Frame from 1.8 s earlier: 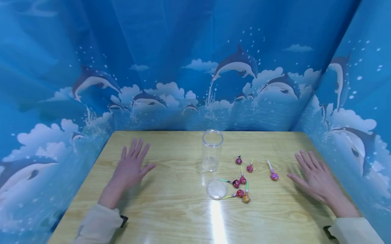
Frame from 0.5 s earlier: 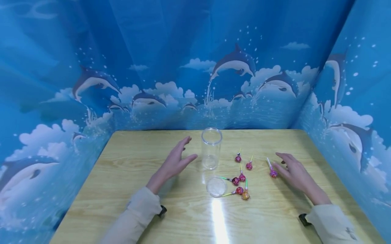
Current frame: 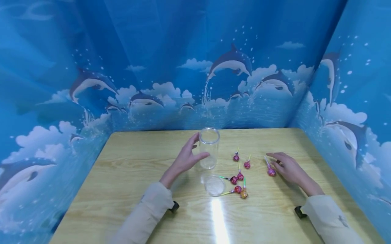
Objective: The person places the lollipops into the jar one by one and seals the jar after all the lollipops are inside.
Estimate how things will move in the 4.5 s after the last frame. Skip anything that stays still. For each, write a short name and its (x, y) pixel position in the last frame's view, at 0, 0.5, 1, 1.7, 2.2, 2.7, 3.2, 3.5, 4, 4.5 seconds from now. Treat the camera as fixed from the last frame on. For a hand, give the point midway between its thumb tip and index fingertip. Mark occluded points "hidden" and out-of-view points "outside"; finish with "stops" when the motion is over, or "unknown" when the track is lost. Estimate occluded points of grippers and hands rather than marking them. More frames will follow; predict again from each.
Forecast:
purple-pink wrapped lollipop: (271, 171) (271, 171) (271, 171) (271, 172) (273, 167) (271, 154) (252, 141) (241, 135) (226, 132) (214, 132)
right hand: (269, 159) (268, 161) (273, 164) (279, 173) (284, 172) (280, 161) (263, 145) (252, 139) (237, 136) (224, 134)

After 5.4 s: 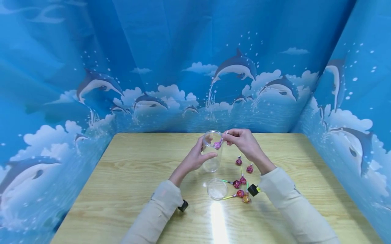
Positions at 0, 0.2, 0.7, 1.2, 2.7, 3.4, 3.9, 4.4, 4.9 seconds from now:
purple-pink wrapped lollipop: (218, 145) (218, 144) (216, 145) (217, 160) hidden hidden hidden hidden hidden
right hand: (222, 136) (220, 135) (215, 136) (218, 136) (257, 157) (252, 163) (255, 166) (260, 170) (263, 168)

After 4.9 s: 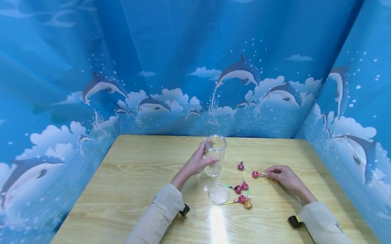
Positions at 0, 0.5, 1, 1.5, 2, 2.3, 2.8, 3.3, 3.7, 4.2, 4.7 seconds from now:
red-pink wrapped lollipop: (256, 174) (260, 166) (264, 158) (257, 151) (244, 143) (237, 140) (225, 139) (218, 137) (215, 138) (214, 141) (213, 153)
right hand: (265, 174) (270, 168) (276, 161) (269, 153) (254, 144) (248, 141) (236, 138) (229, 136) (224, 134) (216, 133) (215, 132)

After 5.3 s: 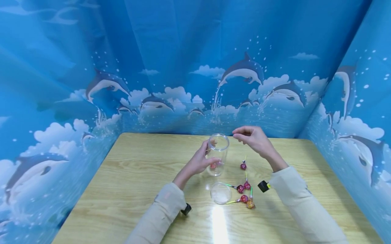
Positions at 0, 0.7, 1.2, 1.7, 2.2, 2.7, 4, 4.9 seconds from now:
dark magenta wrapped lollipop: (243, 166) (243, 166) (243, 166) (243, 166) (243, 166) (244, 166) (240, 161) (249, 150)
right hand: (233, 134) (245, 144) (250, 151) (248, 156) (246, 159) (250, 164) (250, 162) (261, 151)

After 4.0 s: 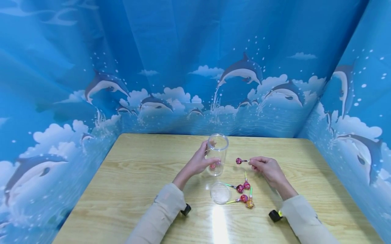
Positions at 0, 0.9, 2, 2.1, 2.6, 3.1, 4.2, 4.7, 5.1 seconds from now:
dark magenta wrapped lollipop: (239, 161) (249, 149) (229, 138) (227, 137) (220, 138) (220, 141) hidden hidden hidden
right hand: (249, 161) (260, 150) (240, 137) (238, 137) (231, 137) (227, 135) (232, 137) (249, 150) (252, 160)

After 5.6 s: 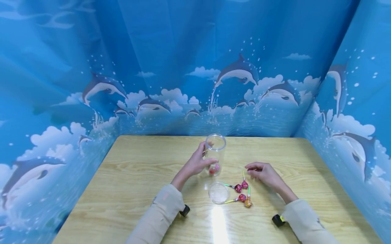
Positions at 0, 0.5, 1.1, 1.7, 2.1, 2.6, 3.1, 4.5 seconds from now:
red-pink wrapped lollipop: (245, 184) (245, 184) (245, 183) (247, 181) (250, 173) (254, 160) (249, 144) (217, 138)
right hand: (247, 171) (243, 176) (252, 181) (257, 182) (260, 174) (266, 161) (261, 146) (228, 137)

